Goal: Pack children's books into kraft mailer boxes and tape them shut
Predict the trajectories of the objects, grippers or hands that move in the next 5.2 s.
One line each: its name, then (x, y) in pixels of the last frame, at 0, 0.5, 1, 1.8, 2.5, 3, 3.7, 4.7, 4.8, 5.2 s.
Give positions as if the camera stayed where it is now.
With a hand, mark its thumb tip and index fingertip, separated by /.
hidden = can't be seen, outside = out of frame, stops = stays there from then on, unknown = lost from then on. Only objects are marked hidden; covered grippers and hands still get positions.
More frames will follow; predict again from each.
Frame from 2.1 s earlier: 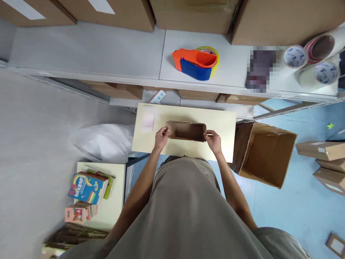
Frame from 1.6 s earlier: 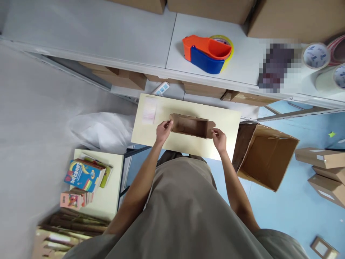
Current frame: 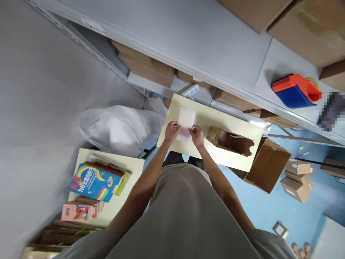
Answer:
small kraft mailer box: (231, 141) (231, 141) (231, 141) (230, 140) (228, 139) stops
book in white foam sleeve: (185, 122) (214, 144) (251, 144) (224, 138) stops
left hand: (181, 126)/(178, 125) (218, 146)/(211, 143) (246, 147)/(240, 142) (220, 146)/(221, 145) (223, 146)/(224, 139) (221, 144)/(221, 129) (219, 135)/(221, 133) (216, 136)/(218, 133) (217, 136)/(219, 133) (285, 108)/(293, 103)
right hand: (188, 128)/(190, 128) (225, 152)/(227, 141) (268, 157)/(260, 150) (236, 145)/(229, 143) (243, 149)/(238, 143) (240, 149)/(250, 136) (242, 142)/(240, 139) (243, 144)/(241, 143) (244, 144)/(243, 144) (290, 104)/(300, 94)

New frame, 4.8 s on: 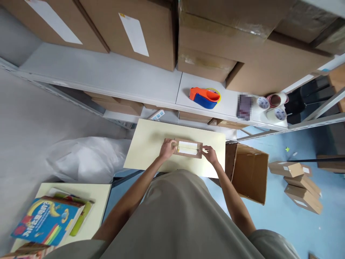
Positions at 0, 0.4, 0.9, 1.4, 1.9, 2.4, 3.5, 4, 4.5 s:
orange and blue tape dispenser: (205, 97) (205, 98) (205, 98) (203, 123) (184, 149) (189, 155) (185, 147) (182, 149) (197, 152)
left hand: (175, 146)/(177, 143) (192, 109)/(196, 104) (178, 112)/(179, 104) (147, 128)/(146, 118) (149, 137)/(152, 138) (155, 145)/(160, 147) (174, 149)/(173, 143) (181, 153)/(183, 142) (180, 153)/(182, 146)
right hand: (199, 148)/(201, 148) (202, 106)/(207, 98) (197, 106)/(204, 100) (188, 136)/(190, 125) (169, 155)/(179, 144) (169, 157)/(187, 160) (172, 148)/(184, 151) (167, 150)/(182, 151) (184, 153)/(199, 155)

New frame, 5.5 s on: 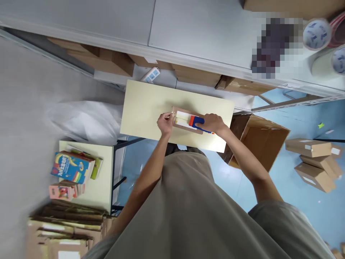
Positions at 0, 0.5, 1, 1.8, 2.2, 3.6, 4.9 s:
small kraft mailer box: (187, 121) (190, 121) (192, 121) (193, 124) (188, 128) (177, 125) (177, 125)
orange and blue tape dispenser: (201, 124) (223, 132) (221, 133) (221, 129) (214, 133) (208, 156) (215, 137)
left hand: (172, 113)/(171, 113) (175, 113)/(173, 113) (177, 113)/(176, 114) (178, 115)/(178, 116) (172, 127)/(172, 126) (197, 160)/(198, 161) (179, 135)/(175, 134)
right hand: (195, 124)/(203, 122) (218, 134)/(229, 137) (218, 134)/(225, 133) (217, 130)/(220, 133) (210, 135)/(207, 134) (209, 164)/(209, 155) (212, 143)/(218, 137)

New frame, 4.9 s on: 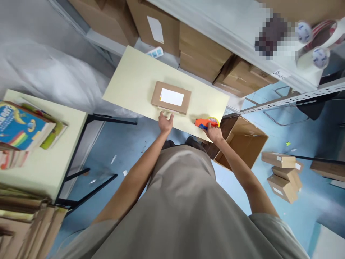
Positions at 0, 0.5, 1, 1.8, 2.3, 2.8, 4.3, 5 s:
small kraft mailer box: (171, 98) (174, 97) (183, 96) (187, 100) (184, 101) (176, 96) (167, 81) (165, 80)
orange and blue tape dispenser: (206, 124) (207, 125) (199, 128) (210, 116) hidden hidden (193, 109) (193, 105)
left hand: (171, 115)/(167, 113) (183, 103)/(180, 107) (189, 102)/(176, 93) (195, 113)/(182, 95) (193, 102)/(177, 92) (188, 105)/(183, 90) (167, 104)/(180, 98) (171, 103)/(180, 97)
right hand: (203, 129)/(209, 125) (204, 130)/(208, 127) (198, 133)/(200, 129) (211, 122)/(212, 118) unknown

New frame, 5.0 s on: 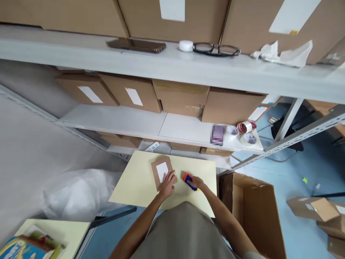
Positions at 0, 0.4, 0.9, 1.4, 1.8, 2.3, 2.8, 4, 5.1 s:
small kraft mailer box: (163, 172) (161, 174) (161, 174) (164, 173) (175, 176) (188, 181) (192, 187) (192, 188) (243, 223)
orange and blue tape dispenser: (190, 181) (190, 166) (194, 129) stops
left hand: (171, 187)/(177, 179) (185, 173)/(185, 163) (195, 144)/(195, 131) (171, 164)/(169, 158) unknown
right hand: (187, 181)/(191, 184) (191, 169)/(194, 169) (195, 134)/(196, 131) (186, 174)/(187, 173) unknown

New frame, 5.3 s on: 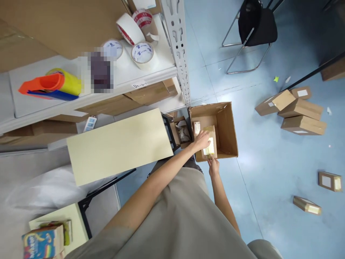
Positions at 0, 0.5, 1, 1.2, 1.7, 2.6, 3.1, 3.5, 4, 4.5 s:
small kraft mailer box: (209, 142) (208, 119) (208, 119) (208, 119) hidden hidden hidden hidden hidden hidden
small pink children's book: outside outside outside outside outside outside outside outside (68, 258) (45, 243)
left hand: (209, 141)/(211, 133) (178, 140)/(179, 135) (149, 163)/(152, 161) (120, 187)/(125, 183) outside outside outside unknown
right hand: (211, 153)/(208, 154) (201, 142)/(202, 144) (173, 150)/(176, 148) (137, 171)/(142, 165) outside/(56, 248) outside outside outside outside outside/(35, 250)

